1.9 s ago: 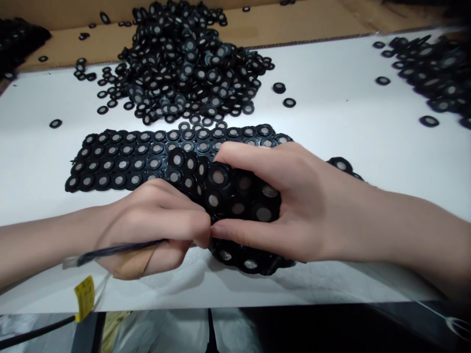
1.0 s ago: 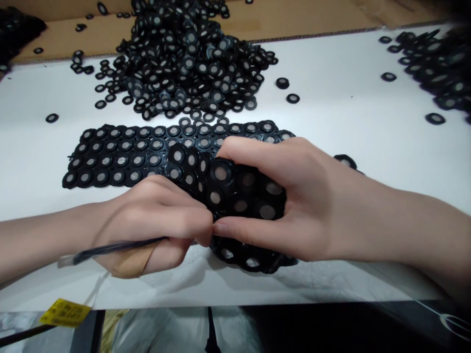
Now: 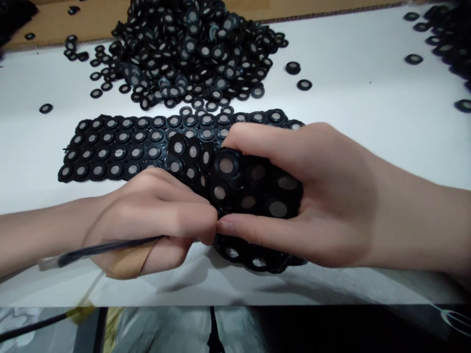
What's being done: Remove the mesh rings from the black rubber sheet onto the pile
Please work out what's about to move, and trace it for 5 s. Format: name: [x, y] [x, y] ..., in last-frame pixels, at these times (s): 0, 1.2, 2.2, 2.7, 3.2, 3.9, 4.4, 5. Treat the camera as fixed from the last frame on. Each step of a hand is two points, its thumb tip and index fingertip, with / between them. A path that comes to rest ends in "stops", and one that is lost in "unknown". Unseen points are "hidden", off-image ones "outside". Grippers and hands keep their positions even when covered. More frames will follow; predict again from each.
black rubber sheet with mesh rings: [256, 198] [260, 198] [256, 197] [258, 196] [256, 193] [218, 176] [193, 157] [200, 155]
blue utility knife: [124, 244] [137, 237] [135, 210] [130, 210] [111, 194] [91, 127] [56, 118] [99, 116]
left hand: [190, 242]/[192, 260] [188, 244]/[203, 256] [185, 216]/[199, 232] [185, 210]/[201, 228] [174, 176]/[192, 196] [143, 111]/[159, 130] [112, 73]/[123, 79] [144, 109]/[142, 115]
right hand: [223, 216]/[243, 188] [215, 229]/[214, 180] [227, 223]/[225, 195] [224, 224]/[225, 192] [208, 216]/[220, 186] [183, 176]/[189, 145] [170, 134]/[180, 128] [180, 127]/[177, 125]

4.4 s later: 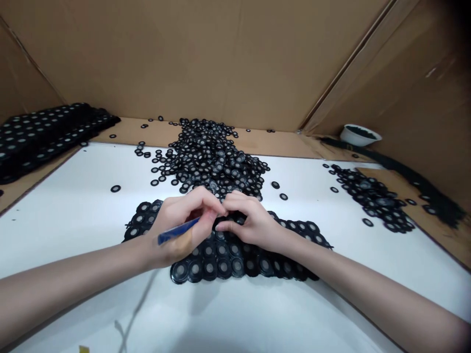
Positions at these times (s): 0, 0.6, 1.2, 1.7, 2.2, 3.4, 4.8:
black rubber sheet with mesh rings: [243, 255] [242, 250] [239, 250] [242, 246] [242, 244] [246, 248] [250, 250]
blue utility knife: [180, 229] [181, 216] [180, 216] [181, 217] [183, 214] [186, 217] [186, 207]
left hand: [212, 211]/[218, 215] [207, 213]/[207, 218] [209, 218]/[210, 222] [211, 217]/[212, 222] [213, 220]/[214, 221] [222, 221]/[225, 227] [209, 222]/[212, 225]
right hand: [215, 226]/[222, 224] [223, 224]/[222, 223] [228, 230]/[226, 225] [235, 207]/[222, 212] [239, 217]/[226, 210] [238, 201]/[227, 194] [232, 206]/[225, 201]

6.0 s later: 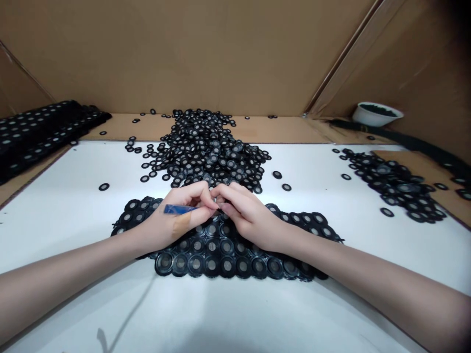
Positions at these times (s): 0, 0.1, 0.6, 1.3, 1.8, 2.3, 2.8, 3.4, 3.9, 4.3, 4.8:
black rubber sheet with mesh rings: [243, 250] [243, 251] [244, 251] [241, 252] [240, 253] [231, 258] stops
blue utility knife: [183, 210] [182, 209] [188, 220] [168, 214] [145, 209] [149, 218] [152, 222] [144, 234] stops
left hand: [215, 208]/[208, 213] [214, 207]/[207, 212] [217, 218]/[216, 230] [200, 211]/[195, 217] [183, 207]/[176, 209] [179, 213]/[176, 219] [181, 220]/[177, 232] [180, 222]/[184, 231] [179, 226]/[171, 241] [180, 229]/[174, 246] [179, 228]/[176, 244]
right hand: [224, 204]/[212, 207] [224, 204]/[212, 208] [225, 209]/[222, 215] [218, 210]/[215, 216] [209, 215]/[209, 216] [200, 214]/[196, 217] [200, 214]/[196, 220] [191, 233]/[188, 209] [192, 237]/[186, 208] [192, 236]/[185, 211] [187, 245]/[184, 203]

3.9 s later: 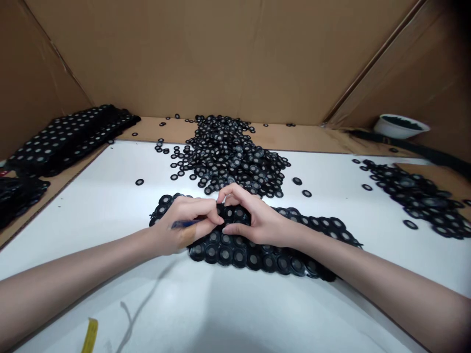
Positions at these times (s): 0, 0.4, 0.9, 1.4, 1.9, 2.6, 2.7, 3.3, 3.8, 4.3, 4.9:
left hand: [216, 220]/[210, 232] [216, 223]/[212, 237] [215, 222]/[213, 235] [214, 220]/[212, 229] [218, 223]/[213, 234] [221, 228]/[215, 239] [222, 225]/[216, 238] [217, 231]/[214, 241] [219, 229]/[215, 239] [219, 232]/[216, 242] [222, 237]/[216, 247]
right hand: [224, 231]/[220, 205] [224, 230]/[220, 207] [222, 238]/[218, 201] [225, 237]/[216, 195] [225, 239]/[215, 197] [226, 240]/[214, 198] [226, 247]/[213, 193] [228, 248]/[210, 189] [228, 247]/[210, 188] [227, 247]/[210, 190] [231, 249]/[211, 189]

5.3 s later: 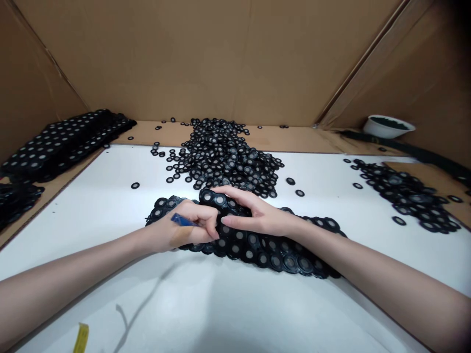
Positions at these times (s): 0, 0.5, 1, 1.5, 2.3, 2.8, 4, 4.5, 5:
blue utility knife: [185, 222] [172, 205] [171, 206] [182, 211] [185, 213] stops
left hand: [213, 235]/[209, 242] [204, 215]/[198, 216] [205, 213]/[198, 214] [211, 209]/[205, 215] [213, 210]/[209, 219] stops
right hand: [223, 220]/[209, 193] [227, 218]/[214, 199] [219, 221]/[210, 212] [221, 219]/[219, 213] [224, 215]/[213, 206] [224, 216]/[211, 195] [223, 216]/[210, 200] [224, 216]/[211, 201] [223, 215]/[211, 204]

